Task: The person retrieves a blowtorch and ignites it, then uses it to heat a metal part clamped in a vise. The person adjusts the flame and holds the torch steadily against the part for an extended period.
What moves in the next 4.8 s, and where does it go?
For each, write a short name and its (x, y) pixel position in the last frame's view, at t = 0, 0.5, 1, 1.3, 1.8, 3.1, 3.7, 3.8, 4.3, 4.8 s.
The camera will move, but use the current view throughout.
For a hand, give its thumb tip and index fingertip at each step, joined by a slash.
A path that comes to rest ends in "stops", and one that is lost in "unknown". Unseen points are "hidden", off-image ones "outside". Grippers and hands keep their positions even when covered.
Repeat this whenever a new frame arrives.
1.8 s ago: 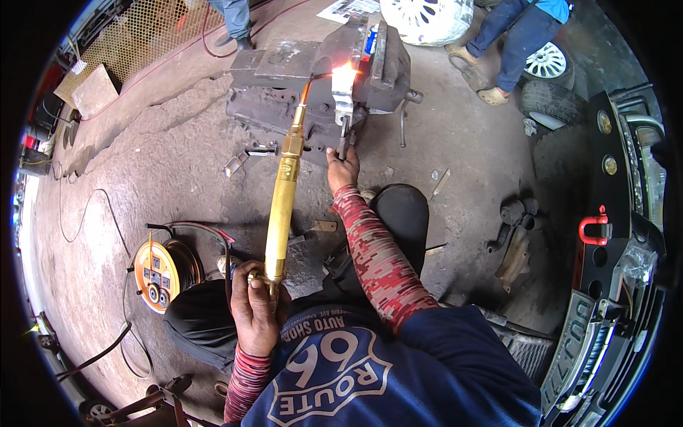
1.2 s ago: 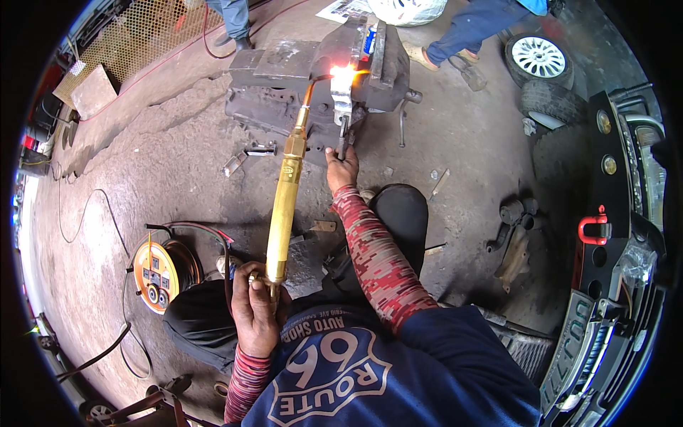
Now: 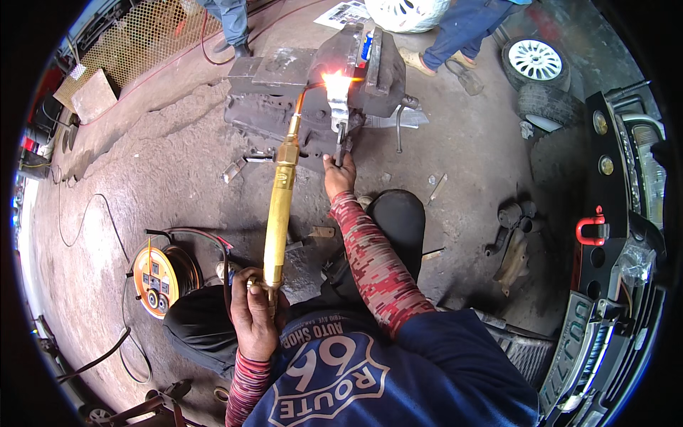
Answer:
brass gas torch: (281, 203) (284, 203) (285, 203) (277, 204) (286, 206) (260, 234) (319, 234) (321, 237) (329, 235) (329, 235)
locking pliers: (339, 146) (340, 146) (339, 146) (339, 146) (340, 147) (319, 169) (297, 167) (294, 164) (288, 173) (284, 138)
bent metal strip: (337, 100) (338, 100) (338, 102) (338, 101) (338, 101) (288, 103) (263, 123) (264, 123) (262, 142) (274, 104)
small sledgehammer: hidden hidden hidden (288, 223) (288, 223) (288, 223) (288, 223) (288, 223) (284, 214) (266, 232)
left hand: (253, 284)/(264, 274) (253, 284)/(265, 274) (255, 286)/(265, 275) (253, 286)/(263, 275) (254, 288)/(267, 278) (245, 254)/(281, 261) (314, 254)/(330, 264) (321, 262)/(337, 268) (305, 238)/(307, 233) (264, 242)/(264, 245)
right hand: (324, 155)/(332, 153) (324, 155)/(331, 152) (323, 156)/(331, 154) (323, 156)/(331, 154) (324, 156)/(330, 155) (296, 180)/(306, 193) (284, 180)/(294, 189) (284, 177)/(294, 188) (278, 189)/(287, 197) (266, 156)/(274, 160)

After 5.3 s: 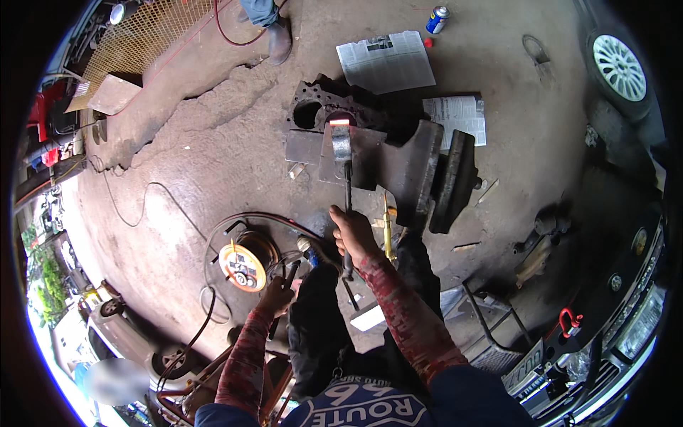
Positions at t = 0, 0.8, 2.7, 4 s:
locking pliers: (348, 197) (328, 202) (324, 209) (329, 213)
bent metal strip: (340, 142) (341, 153) (324, 166) (331, 170)
small sledgehammer: (291, 273) (305, 96) (331, 111) (250, 30)
left hand: (292, 289)/(287, 284) (277, 119)/(286, 111) (301, 116)/(300, 115) (274, 6)/(282, 15)
right hand: (331, 207)/(339, 223) (308, 212)/(307, 228) (312, 224)/(314, 232) (312, 228)/(313, 236)

